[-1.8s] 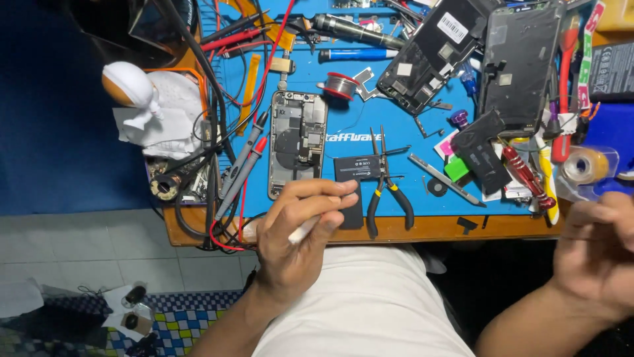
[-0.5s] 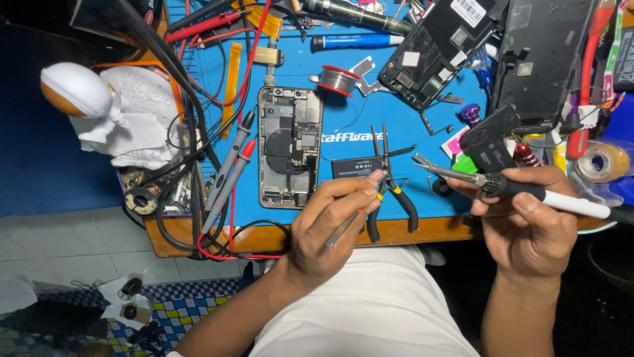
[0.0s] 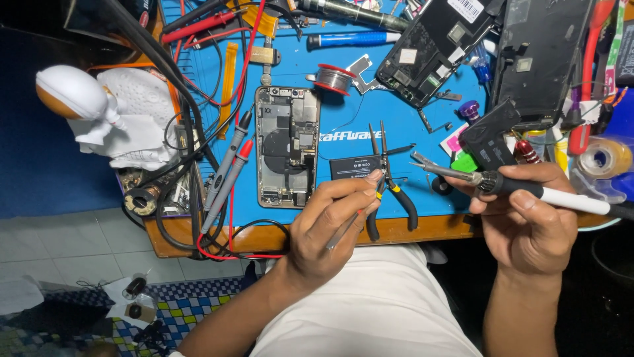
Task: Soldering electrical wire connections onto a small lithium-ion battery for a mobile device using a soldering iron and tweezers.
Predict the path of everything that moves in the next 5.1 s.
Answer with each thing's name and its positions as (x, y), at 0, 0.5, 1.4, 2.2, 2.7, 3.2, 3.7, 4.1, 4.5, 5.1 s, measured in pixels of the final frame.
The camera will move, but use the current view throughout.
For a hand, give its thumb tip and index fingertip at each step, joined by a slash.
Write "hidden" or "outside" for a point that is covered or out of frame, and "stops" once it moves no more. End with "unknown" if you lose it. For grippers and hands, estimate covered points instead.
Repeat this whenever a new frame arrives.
soldering iron with white and black handle: (525, 190) (524, 191) (516, 190) (498, 180) stops
metal tweezers: (355, 215) (355, 214) (354, 213) (362, 219) (365, 222) (368, 222) (368, 221) (366, 220) stops
left hand: (374, 206)/(372, 195) (379, 203)/(376, 191) (375, 201)/(373, 190) (377, 203)/(380, 194) (380, 204)/(384, 195) (381, 202)/(386, 194) (381, 204)/(385, 193) stops
right hand: (516, 199)/(508, 173) (515, 200)/(506, 174) (505, 196)/(502, 175) (483, 180)/(478, 165) stops

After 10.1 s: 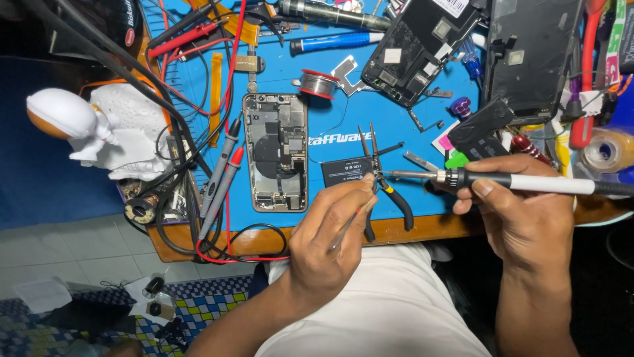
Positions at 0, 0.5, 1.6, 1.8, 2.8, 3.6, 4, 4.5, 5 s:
left hand: (368, 203)/(369, 192) (369, 204)/(370, 191) (367, 203)/(368, 191) (368, 204)/(369, 191) (364, 202)/(360, 189) (366, 196)/(364, 185) (364, 199)/(362, 186) stops

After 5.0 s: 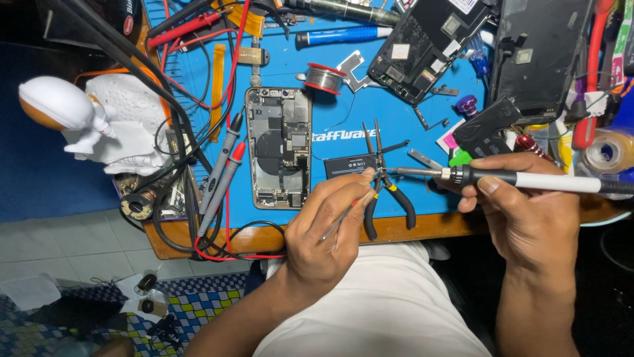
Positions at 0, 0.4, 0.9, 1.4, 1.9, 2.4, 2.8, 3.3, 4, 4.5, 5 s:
soldering iron with white and black handle: (499, 178) (497, 177) (498, 176) (498, 179) (507, 176) (519, 181) (526, 190) (538, 201) (517, 185) (502, 175) (499, 172)
metal tweezers: (348, 209) (348, 208) (350, 212) (351, 213) (350, 214) (352, 213) (354, 213) (351, 212) (338, 208) (347, 202) (345, 196)
right hand: (482, 177)/(481, 164) (480, 177)/(478, 162) (480, 177)/(479, 162) (480, 178)/(479, 164) (494, 178)/(489, 163) (505, 178)/(505, 167) (510, 183)/(506, 172) (521, 207)/(520, 181) (501, 187)/(498, 164) (485, 177)/(480, 159) (483, 171)/(479, 156)

